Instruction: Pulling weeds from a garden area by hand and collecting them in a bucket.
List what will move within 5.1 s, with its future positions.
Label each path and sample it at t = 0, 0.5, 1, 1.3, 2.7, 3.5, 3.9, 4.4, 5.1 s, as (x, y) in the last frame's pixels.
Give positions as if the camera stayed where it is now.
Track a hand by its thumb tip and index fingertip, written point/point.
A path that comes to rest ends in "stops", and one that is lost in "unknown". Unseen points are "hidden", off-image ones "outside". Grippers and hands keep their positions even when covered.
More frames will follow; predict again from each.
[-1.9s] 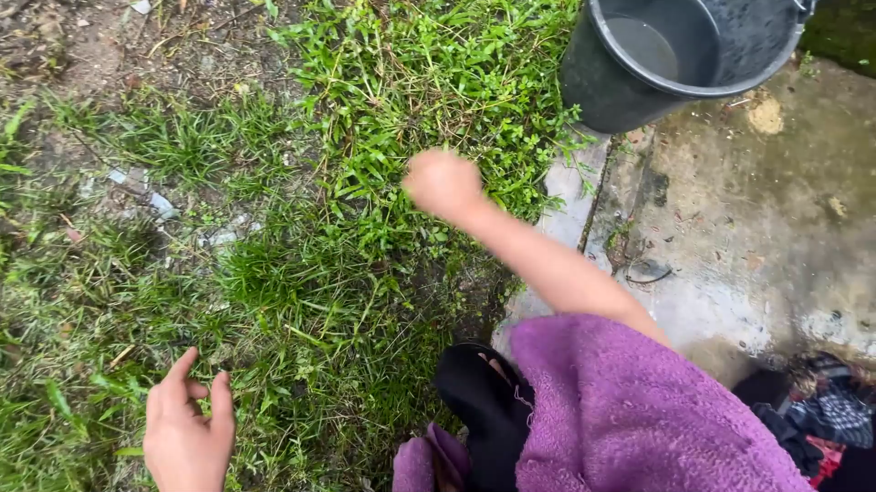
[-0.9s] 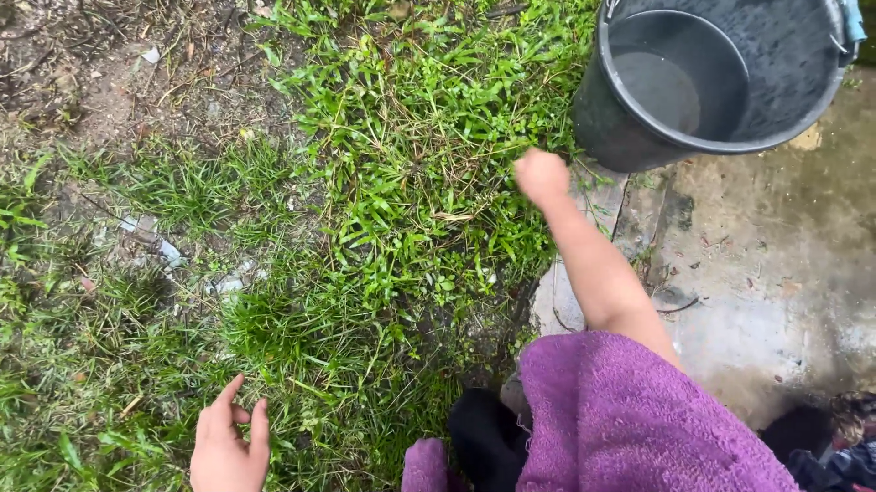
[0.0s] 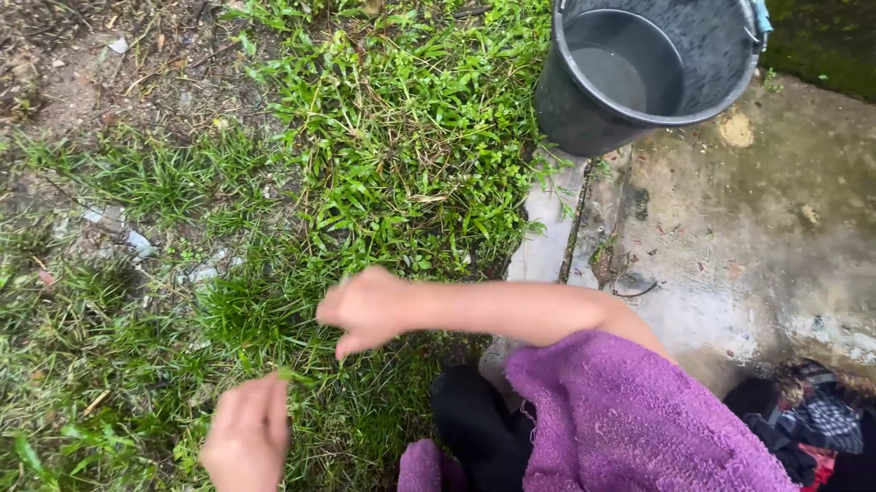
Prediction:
small green weed sprig: hidden (501, 132) (488, 95) (317, 217) hidden hidden hidden hidden hidden
right hand: (334, 358)/(346, 328) (492, 136)/(508, 133) (489, 89)/(494, 105) (318, 211)/(344, 247) (511, 160)/(503, 156) (198, 461)/(154, 423) (249, 355)/(243, 341) (172, 375)/(171, 356) (202, 325)/(198, 318)

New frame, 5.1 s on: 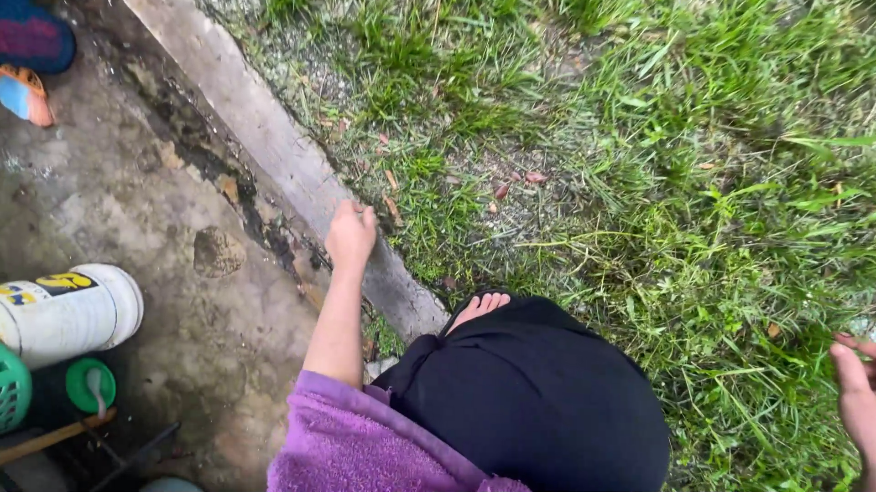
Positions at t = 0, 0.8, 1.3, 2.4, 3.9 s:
small tuft of grass: hidden hidden (398, 253) (430, 192) hidden
left hand: (372, 206)/(364, 214) (521, 242)/(521, 250) (398, 244)/(387, 253) (435, 203)/(427, 221) (771, 263)/(817, 189)
right hand: (833, 338)/(835, 328) (782, 344)/(783, 332) (777, 350)/(777, 341) (799, 350)/(800, 341) outside

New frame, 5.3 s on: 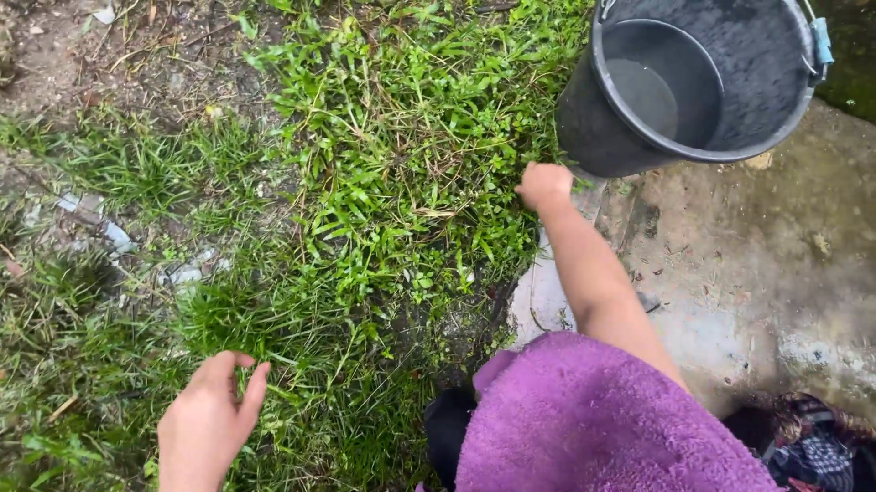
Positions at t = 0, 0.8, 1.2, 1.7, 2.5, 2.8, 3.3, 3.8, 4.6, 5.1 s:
leafy weed clump: hidden hidden hidden hidden hidden hidden (554, 169) (519, 180) hidden hidden
left hand: (266, 371)/(250, 369) (290, 366)/(281, 364) (288, 374)/(280, 369) (271, 394)/(260, 379) (187, 489)/(130, 450) (172, 474)/(112, 442) (212, 422)/(166, 403) (221, 420)/(182, 406) outside outside
right hand: (516, 191)/(538, 185) (562, 156)/(564, 172) (539, 209)/(540, 213) (341, 287)/(344, 306) outside/(170, 410) (350, 260)/(332, 248) (532, 177)/(565, 200) (453, 206)/(458, 223) (180, 454)/(192, 435) (198, 429)/(219, 426)

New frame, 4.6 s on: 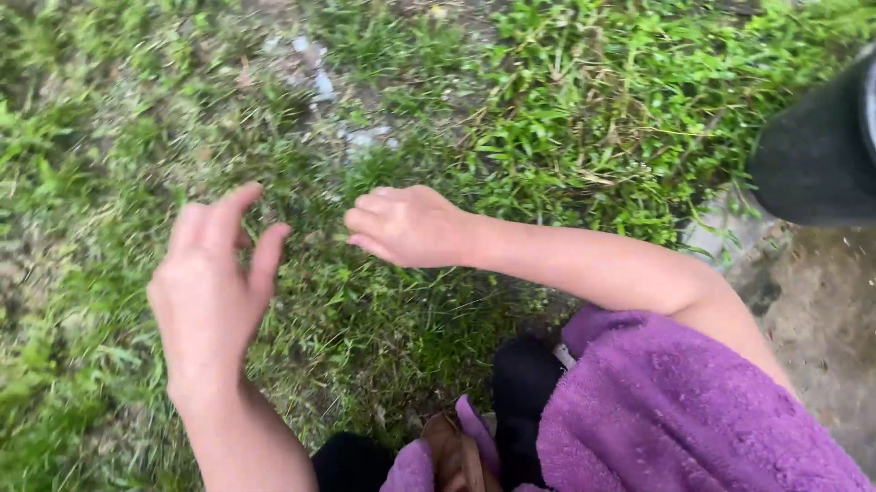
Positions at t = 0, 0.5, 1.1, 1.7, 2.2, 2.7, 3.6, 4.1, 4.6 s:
leafy weed clump: hidden hidden (668, 217) (605, 206) (408, 245) hidden hidden hidden hidden
left hand: (283, 228)/(254, 193) (210, 214)/(181, 190) (366, 217)/(355, 191) (395, 233)/(382, 208) (382, 247)/(370, 219) (408, 246)/(399, 221) (369, 223)/(353, 200) (196, 223)/(179, 203) (299, 205)/(279, 178)
right hand: (349, 242)/(359, 235) (343, 243)/(356, 250) (648, 210)/(690, 231) (559, 237)/(556, 247) (431, 286)/(411, 252) (612, 261)/(638, 237) (547, 162)/(541, 180) (407, 263)/(416, 242) (571, 191)/(543, 163)

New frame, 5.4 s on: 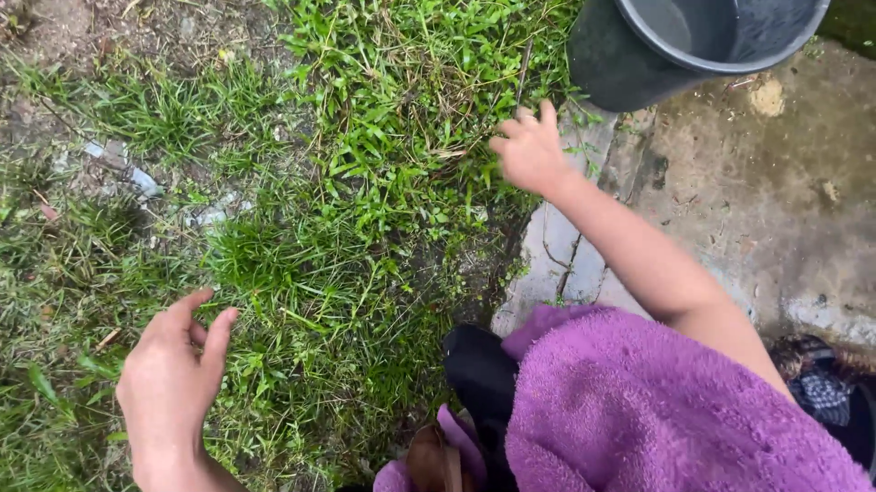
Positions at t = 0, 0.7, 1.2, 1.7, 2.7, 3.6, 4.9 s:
leafy weed clump: (509, 175) (511, 180) (487, 177) hidden hidden hidden hidden
tangled bunch of weeds with brown stems: (431, 89) (431, 89) (431, 89) (431, 89) (431, 89) (372, 134) (387, 71)
left hand: (238, 314)/(212, 290) (288, 301)/(267, 281) (280, 314)/(260, 291) (228, 353)/(201, 330) (241, 349)/(217, 326) (176, 381)/(145, 353) (330, 302)/(313, 283)
right hand: (515, 172)/(504, 156) (512, 214)/(514, 205) (488, 227)/(481, 230) (330, 330)/(282, 320) (462, 264)/(458, 267) (334, 365)/(338, 383) (528, 150)/(541, 138)

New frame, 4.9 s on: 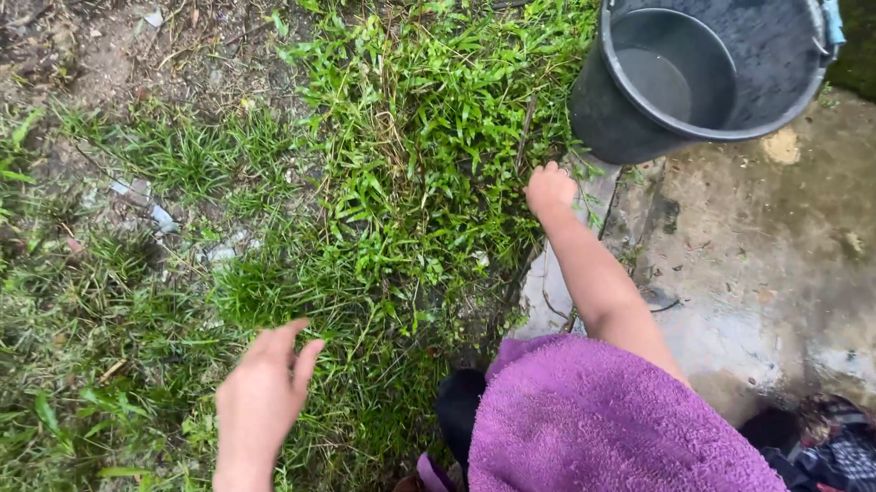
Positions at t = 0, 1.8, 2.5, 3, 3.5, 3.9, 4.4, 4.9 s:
left hand: (319, 344)/(304, 322) (291, 345)/(277, 337) (184, 448)/(171, 434) outside outside outside outside outside
right hand: (529, 190)/(542, 178) outside/(438, 6) (409, 80)/(413, 86) outside (48, 451)/(45, 461) (248, 448)/(251, 427) (333, 327)/(336, 291) outside

